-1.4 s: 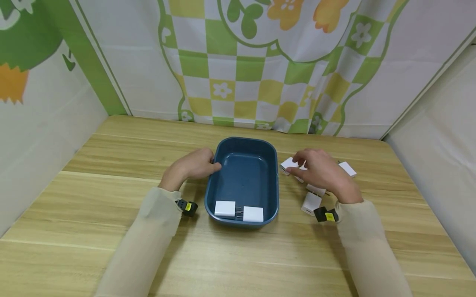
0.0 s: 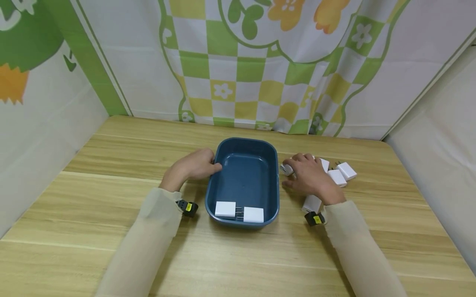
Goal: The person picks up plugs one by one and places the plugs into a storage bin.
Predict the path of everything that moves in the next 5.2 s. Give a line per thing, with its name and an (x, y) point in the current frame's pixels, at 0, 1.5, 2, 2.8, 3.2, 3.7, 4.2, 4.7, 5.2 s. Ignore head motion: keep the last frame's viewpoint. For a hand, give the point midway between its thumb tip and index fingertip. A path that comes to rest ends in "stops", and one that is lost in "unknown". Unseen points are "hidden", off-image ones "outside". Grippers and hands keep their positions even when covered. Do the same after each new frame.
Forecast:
white charger plug: (287, 169) (287, 171) (287, 171) (291, 164) (293, 161) (293, 158) (289, 158) (284, 161) (276, 164)
right hand: (276, 172) (279, 170) (279, 171) (282, 164) (283, 160) (282, 157) (278, 159) (274, 161) (266, 165)

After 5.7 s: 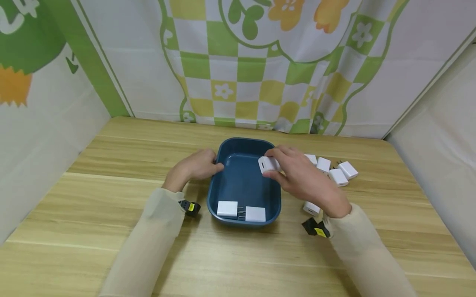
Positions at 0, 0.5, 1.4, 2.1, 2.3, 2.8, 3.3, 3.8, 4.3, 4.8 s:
white charger plug: (269, 165) (256, 168) (241, 176) (234, 186) (233, 186) (229, 183) (227, 186) (226, 190) stops
right hand: (258, 166) (247, 170) (233, 178) (226, 188) (226, 188) (224, 186) (222, 189) (221, 192) (223, 196) (222, 196)

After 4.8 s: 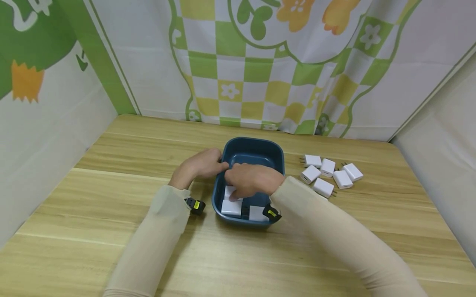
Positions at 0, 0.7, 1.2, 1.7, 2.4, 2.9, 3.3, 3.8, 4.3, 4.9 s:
right hand: (226, 195) (224, 197) (225, 190) (228, 182) (249, 178) (278, 169) (288, 176) (300, 189) (300, 201) (295, 202)

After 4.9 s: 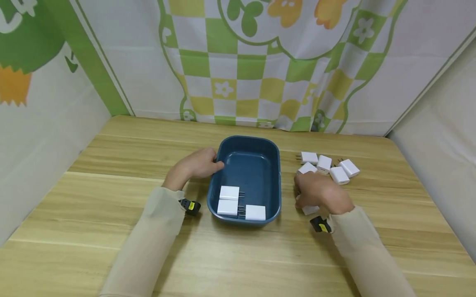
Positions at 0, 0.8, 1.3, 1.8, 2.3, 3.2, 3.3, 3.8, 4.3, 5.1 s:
white charger plug: (309, 207) (303, 199) (299, 182) (302, 170) (298, 166) (278, 175) (276, 177) (261, 181) (256, 187) (255, 194)
right hand: (292, 200) (293, 198) (290, 182) (291, 168) (285, 164) (265, 174) (263, 175) (251, 180) (245, 184) (246, 192)

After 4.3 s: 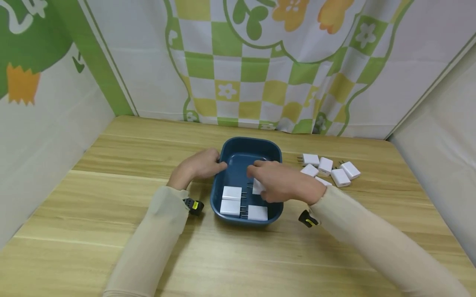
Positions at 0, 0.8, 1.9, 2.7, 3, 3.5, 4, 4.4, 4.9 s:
white charger plug: (259, 187) (258, 195) (258, 199) (259, 200) (264, 200) stops
right hand: (247, 184) (248, 192) (248, 196) (245, 191) (245, 187) (251, 179) (264, 174) (280, 165) (299, 160)

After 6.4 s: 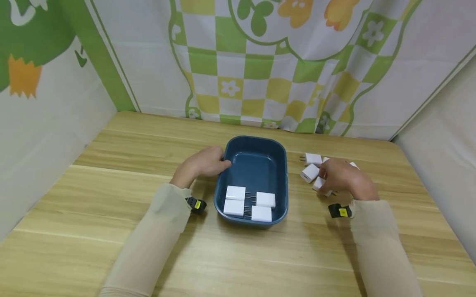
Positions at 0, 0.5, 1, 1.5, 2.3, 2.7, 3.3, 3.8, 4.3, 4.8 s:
white charger plug: (321, 186) (322, 184) (324, 179) (322, 170) (306, 164) (297, 163) (279, 161) (263, 160) (247, 167) (239, 174)
right hand: (310, 186) (312, 187) (314, 182) (307, 173) (294, 167) (288, 167) (273, 163) (256, 161) (240, 167) (233, 173)

